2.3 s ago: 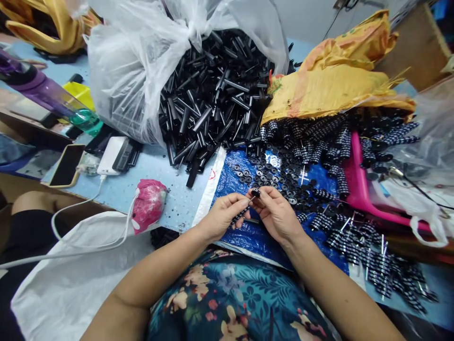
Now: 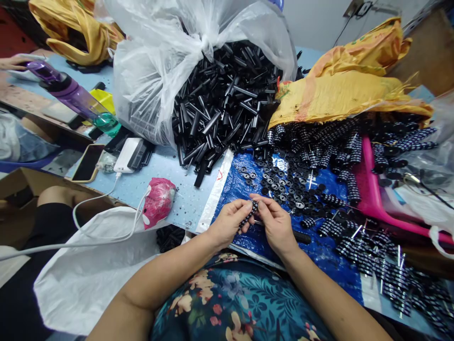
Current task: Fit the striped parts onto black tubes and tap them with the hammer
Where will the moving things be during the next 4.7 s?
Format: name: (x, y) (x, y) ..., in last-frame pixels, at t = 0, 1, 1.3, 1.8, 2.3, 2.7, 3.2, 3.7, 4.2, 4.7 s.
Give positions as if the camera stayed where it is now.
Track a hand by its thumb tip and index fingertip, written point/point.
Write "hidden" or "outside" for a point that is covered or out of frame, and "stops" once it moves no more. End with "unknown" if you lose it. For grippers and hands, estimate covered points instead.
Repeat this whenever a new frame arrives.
small hammer with black grip: (264, 225) (264, 225) (264, 225) (264, 225) (264, 225) (257, 206) (246, 235) (264, 223) stops
black and white striped part: (248, 217) (262, 211) (262, 218) (253, 219) hidden hidden hidden hidden hidden hidden
black plastic tube: hidden (236, 195) (228, 194) (247, 216) (237, 197) (227, 198) (224, 199) hidden hidden hidden
black plastic tube: hidden hidden hidden hidden hidden hidden hidden hidden (221, 190) (237, 192)
left hand: (254, 203)/(252, 212) (229, 198)/(232, 193) (234, 186)/(233, 189) (257, 205)/(256, 208) (241, 201)/(237, 196) (233, 209)/(225, 204) (219, 210)/(217, 207) (207, 164)/(207, 168) (221, 187)/(223, 189) (245, 182)/(242, 182)
right hand: (258, 207)/(255, 198) (256, 230)/(270, 191) (258, 237)/(267, 199) (250, 235)/(267, 209) (254, 229)/(257, 209) (264, 214)/(261, 210) (252, 239)/(244, 230) (266, 205)/(264, 200) (286, 125)/(289, 126) (300, 171)/(280, 179)

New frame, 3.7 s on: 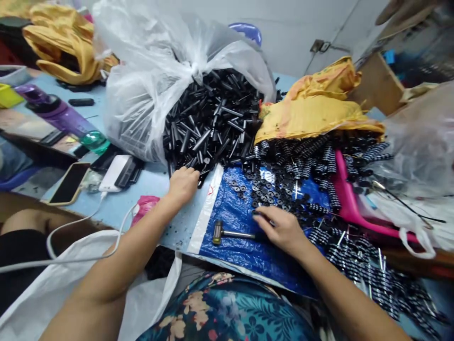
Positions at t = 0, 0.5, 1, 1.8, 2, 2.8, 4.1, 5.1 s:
small hammer with black grip: (253, 237) (253, 237) (253, 237) (253, 237) (253, 237) (262, 221) (279, 233) (286, 238)
black plastic tube: hidden (212, 204) (228, 205) (237, 213) (239, 218) (218, 211) (216, 200) (209, 209)
black and white striped part: hidden hidden (275, 206) (246, 219) (243, 222) hidden hidden (243, 229)
left hand: (199, 178)/(199, 182) (212, 201)/(214, 203) (235, 196)/(233, 196) (242, 206)/(243, 217) (244, 208)/(247, 214) (220, 216)/(219, 213) (225, 209)/(228, 198) (252, 231)/(246, 228)
right hand: (256, 217)/(254, 212) (270, 140)/(273, 141) (284, 183)/(268, 191) (243, 238)/(257, 204) (241, 240)/(254, 211) (263, 230)/(259, 223) (273, 233)/(266, 228) (255, 227)/(252, 222)

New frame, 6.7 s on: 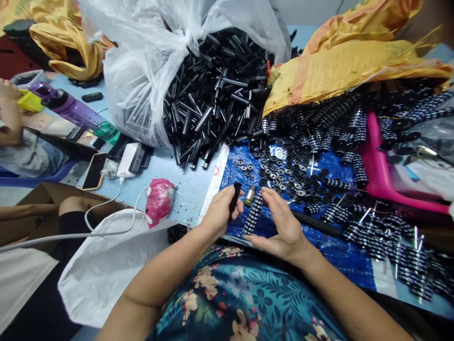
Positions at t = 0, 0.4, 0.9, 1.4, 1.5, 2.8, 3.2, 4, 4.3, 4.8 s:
small hammer with black grip: (297, 216) (297, 216) (286, 205) (265, 221) (252, 224) (264, 210) stops
black plastic tube: (234, 200) (250, 214) (229, 195) (228, 194) (228, 195) hidden hidden hidden hidden hidden
black plastic tube: hidden hidden hidden hidden hidden (199, 160) (228, 187) (241, 193) (245, 201) (227, 191)
black and white striped part: hidden hidden hidden hidden hidden (276, 125) (278, 188) (252, 194) (249, 204) hidden
left hand: (236, 185)/(243, 194) (259, 207)/(259, 203) (234, 202)/(230, 199) (237, 202)/(227, 196) (237, 201)/(229, 196) (196, 163)/(191, 161) (233, 177)/(229, 176) (257, 199)/(251, 202) (250, 191)/(254, 196) (235, 195)/(231, 193)
right hand: (248, 233)/(266, 195) (251, 232)/(261, 200) (290, 213)/(288, 204) (264, 226)/(256, 214) (259, 230)/(251, 220) (276, 136)/(283, 133) (287, 167)/(269, 177) (248, 220)/(265, 180) (249, 223)/(262, 194) (260, 217)/(259, 200)

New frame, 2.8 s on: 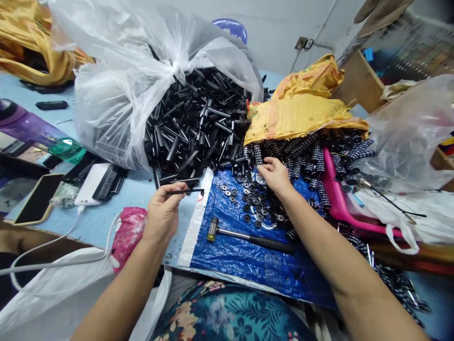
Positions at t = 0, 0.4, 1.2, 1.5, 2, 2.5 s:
black plastic tube: (186, 190) (216, 220) (230, 227) (234, 237) (215, 224) (204, 223)
black and white striped part: (258, 155) (264, 220) (241, 229) (239, 242) hidden hidden
left hand: (183, 194)/(176, 191) (222, 211)/(217, 207) (246, 235)/(239, 237) (240, 227)/(242, 229) (223, 230)/(219, 225) (213, 234)/(203, 230)
right hand: (258, 166)/(264, 162) (271, 200)/(255, 207) (238, 258)/(254, 216) (238, 261)/(253, 234) (248, 249)/(247, 231) (246, 243)/(242, 235)

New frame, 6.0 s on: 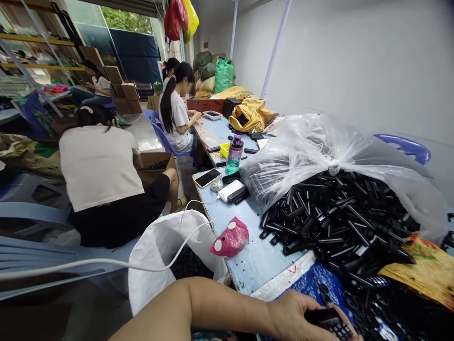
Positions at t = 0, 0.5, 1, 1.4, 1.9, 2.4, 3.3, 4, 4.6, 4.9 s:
black plastic tube: (321, 316) (317, 309) outside (313, 312) (304, 304) (278, 307) hidden hidden hidden hidden
black plastic tube: hidden hidden hidden hidden hidden hidden (302, 271) (289, 280) (297, 276) (297, 276)
black and white striped part: hidden hidden hidden hidden hidden hidden hidden outside (359, 329) (318, 305)
left hand: outside (319, 301)/(327, 330) outside (324, 330)/(314, 319) (310, 328)/(301, 310) (279, 319)/(273, 300) (315, 277)/(310, 277) (326, 285)/(316, 275) (357, 332)/(357, 316) (337, 297)/(326, 295)

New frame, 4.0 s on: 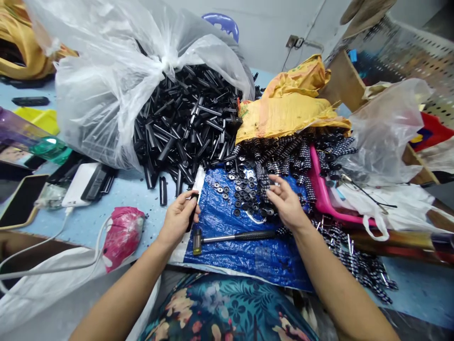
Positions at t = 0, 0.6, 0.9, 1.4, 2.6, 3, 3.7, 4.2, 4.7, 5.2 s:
black plastic tube: (192, 212) (195, 202) (195, 202) (195, 202) (195, 202) (195, 202) (195, 202) (199, 200) (228, 230) (213, 213)
black and white striped part: (270, 187) (226, 203) (201, 218) (207, 224) (211, 228) (220, 233) (221, 235) (241, 229) (233, 235) hidden
small black disc: hidden hidden hidden (240, 191) (230, 203) (231, 211) hidden hidden hidden hidden
left hand: (200, 198)/(200, 192) (224, 208)/(224, 195) (205, 201)/(207, 201) (215, 208)/(219, 211) (218, 211)/(219, 217) (228, 218)/(228, 224) (222, 214)/(223, 214) (210, 201)/(209, 201) (237, 220)/(235, 217) (222, 217)/(219, 212)
right hand: (266, 189)/(268, 176) (228, 208)/(222, 198) (241, 200)/(236, 191) (241, 191)/(237, 188) (235, 196)/(231, 199) (237, 209)/(233, 207) (219, 247)/(224, 211) (231, 256)/(238, 213) (225, 251)/(236, 214) (227, 247)/(230, 221)

